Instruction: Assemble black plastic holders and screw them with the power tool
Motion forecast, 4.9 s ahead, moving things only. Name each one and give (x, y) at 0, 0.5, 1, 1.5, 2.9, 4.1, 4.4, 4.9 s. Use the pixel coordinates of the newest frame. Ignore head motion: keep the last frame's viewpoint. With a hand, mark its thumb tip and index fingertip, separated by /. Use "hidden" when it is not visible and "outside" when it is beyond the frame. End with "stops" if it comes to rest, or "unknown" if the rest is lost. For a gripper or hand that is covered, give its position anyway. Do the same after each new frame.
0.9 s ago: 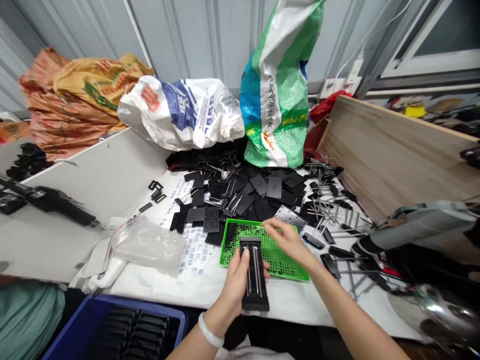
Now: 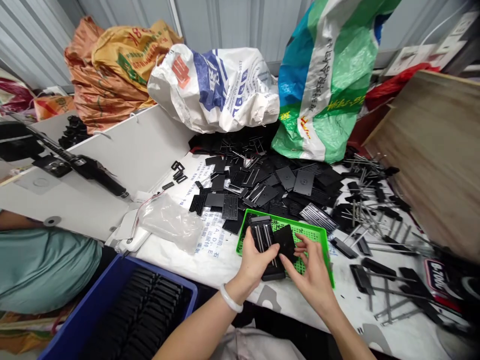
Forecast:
black plastic holder with metal rods: (265, 247) (266, 248) (263, 238) (268, 247) (265, 242) (267, 246) (271, 250) (277, 260)
black plastic cover plate: (284, 243) (290, 244) (271, 247) (317, 242) (277, 244) (270, 253) (273, 256) (277, 265)
left hand: (279, 243)/(265, 227) (277, 246)/(266, 227) (256, 233)/(264, 228) (248, 223)/(272, 226) (254, 228)/(270, 222) (259, 231)/(266, 228) (264, 234)/(272, 229) (278, 249)/(278, 238)
right hand: (284, 253)/(294, 235) (282, 254)/(292, 235) (263, 254)/(274, 234) (311, 247)/(323, 232) (273, 247)/(286, 231) (278, 251)/(280, 240) (276, 251)/(272, 253) (283, 244)/(274, 245)

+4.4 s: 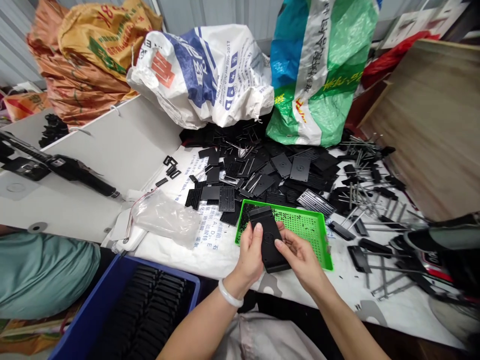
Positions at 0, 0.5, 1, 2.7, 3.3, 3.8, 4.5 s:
black plastic holder with metal rods: (269, 239) (275, 249) (295, 237) (312, 264) (286, 277) (294, 271) (294, 267)
black plastic cover plate: (271, 245) (276, 254) (295, 242) (313, 269) (285, 280) (294, 274) (294, 270)
gray electric screwdriver: (454, 238) (454, 238) (454, 238) outside (368, 221) (372, 237) (386, 226)
left hand: (261, 224)/(269, 219) (276, 238)/(276, 227) (296, 250)/(290, 254) (313, 247)/(293, 261) (292, 281)/(279, 258) (302, 265)/(290, 254) (303, 261)/(291, 252)
right hand: (274, 240)/(270, 242) (281, 233)/(272, 235) (303, 234)/(312, 249) outside (315, 218)/(327, 218) (322, 230)/(336, 234) (319, 218)/(338, 223)

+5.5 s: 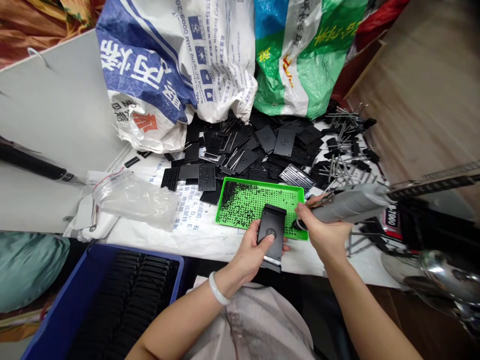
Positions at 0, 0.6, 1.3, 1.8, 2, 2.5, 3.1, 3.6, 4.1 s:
black plastic holder with metal rods: (271, 237) (273, 237) (273, 239) (241, 218) (228, 194) (243, 194) (248, 196) (249, 196) (241, 196)
black plastic cover plate: (271, 240) (273, 240) (273, 241) (240, 220) (228, 192) (243, 192) (248, 194) (249, 194) (241, 194)
gray electric screwdriver: (347, 206) (375, 184) (314, 178) (353, 176) (308, 188) (340, 183) (325, 187) (318, 193) (300, 189)
left hand: (280, 233)/(270, 225) (281, 233)/(270, 226) (283, 235)/(273, 226) (244, 214)/(240, 205) (216, 187)/(233, 185) (230, 185)/(247, 184) (236, 186)/(251, 187) (239, 184)/(250, 191) (230, 186)/(241, 186)
right hand: (297, 202)/(308, 204) (296, 184)/(314, 183) (265, 188)/(282, 190) (284, 186)/(304, 183) (269, 189)/(279, 189) (277, 185)/(291, 182) (266, 185)/(284, 189) (262, 193)/(278, 195) (263, 189)/(277, 187)

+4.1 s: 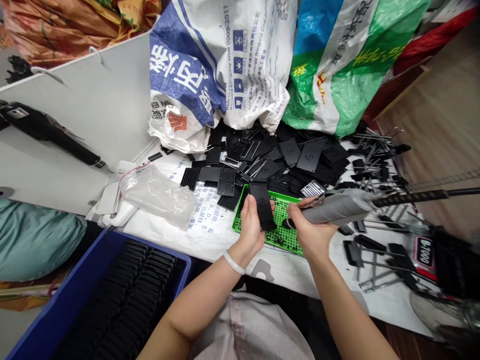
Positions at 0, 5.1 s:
left hand: (253, 194)/(262, 195) (218, 190)/(215, 182)
right hand: (289, 202)/(303, 202) (252, 155)/(257, 163)

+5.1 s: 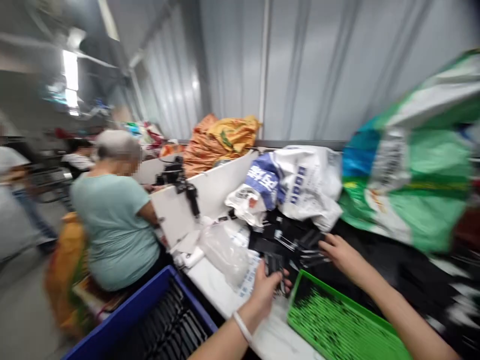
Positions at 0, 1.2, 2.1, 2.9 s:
black ribbed plastic holder base: (275, 268) outside outside outside
black clamp jaw with two metal rods: (311, 240) (404, 352) outside outside
left hand: (282, 266)/(278, 258) (350, 327)/outside outside outside
right hand: (317, 244)/(322, 253) (416, 344)/(418, 350) outside outside

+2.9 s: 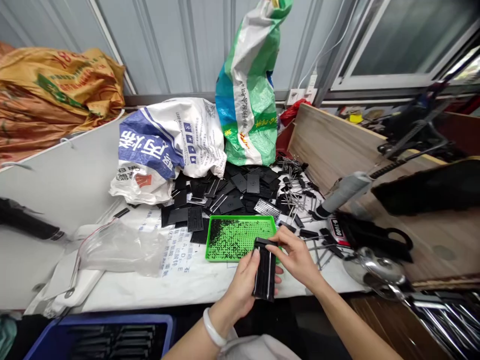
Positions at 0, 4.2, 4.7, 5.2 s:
black ribbed plastic holder base: (264, 273) (29, 315) (80, 266) (84, 247)
black clamp jaw with two metal rods: (265, 249) (30, 298) (86, 253) (89, 236)
left hand: (259, 249)/(269, 254) (51, 296)/(60, 291) (90, 269)/(84, 254) (90, 255)/(97, 249)

